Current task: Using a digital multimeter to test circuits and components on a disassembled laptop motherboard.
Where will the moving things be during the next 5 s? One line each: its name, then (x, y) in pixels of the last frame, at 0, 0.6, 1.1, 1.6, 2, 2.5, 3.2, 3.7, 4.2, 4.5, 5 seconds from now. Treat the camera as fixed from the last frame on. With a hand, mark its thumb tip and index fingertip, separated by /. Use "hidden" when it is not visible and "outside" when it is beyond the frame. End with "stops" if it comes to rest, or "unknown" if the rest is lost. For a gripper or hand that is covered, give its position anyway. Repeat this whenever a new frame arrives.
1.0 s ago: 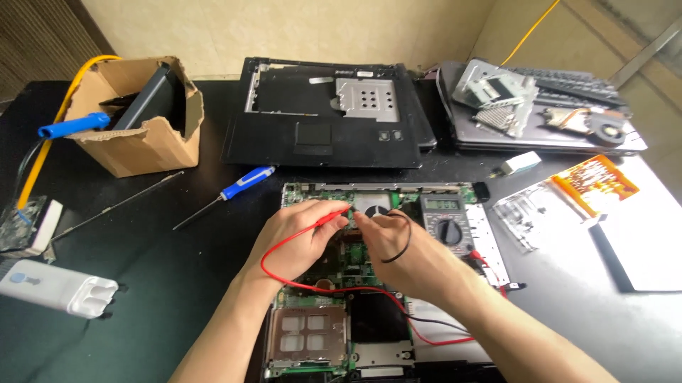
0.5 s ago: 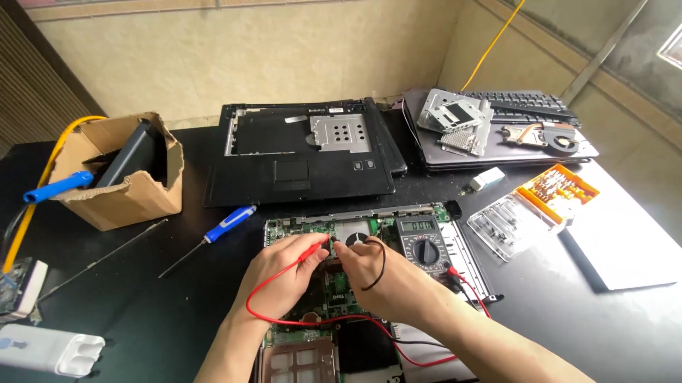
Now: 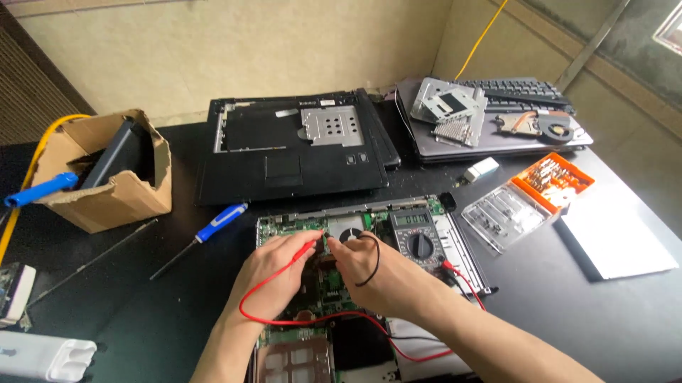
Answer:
left hand: (309, 252)/(320, 234) (304, 255)/(314, 237) (307, 256)/(316, 241) (307, 250)/(315, 240) (312, 253)/(321, 241) (313, 254)/(321, 242) (316, 255)/(321, 245) (319, 257)/(319, 243) (319, 256)/(318, 249) (317, 256)/(319, 245) (315, 258)/(321, 238)
right hand: (349, 266)/(329, 241) (342, 267)/(329, 253) (341, 266)/(332, 258) (341, 272)/(327, 253) (341, 276)/(326, 261) (340, 278)/(328, 265) (338, 277)/(323, 262) (339, 280)/(319, 252) (335, 274)/(323, 256) (337, 277)/(327, 262) (339, 273)/(333, 265)

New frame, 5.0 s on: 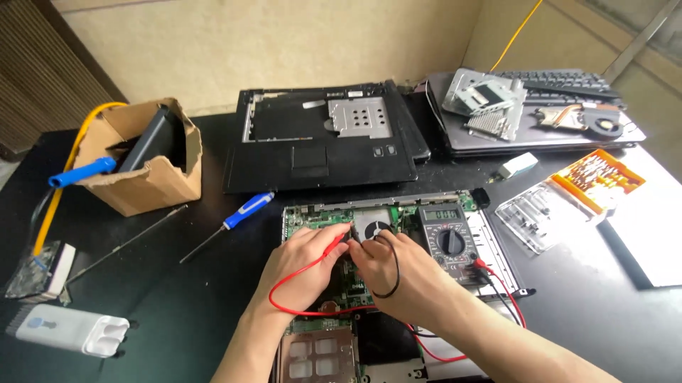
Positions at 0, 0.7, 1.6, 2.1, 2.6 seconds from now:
black multimeter probe with lead: (359, 240) (360, 244) (372, 225) stops
right hand: (366, 265)/(360, 257) (377, 266)/(366, 265) (362, 219)/(358, 221) (359, 226)/(356, 221) (358, 232)/(356, 221)

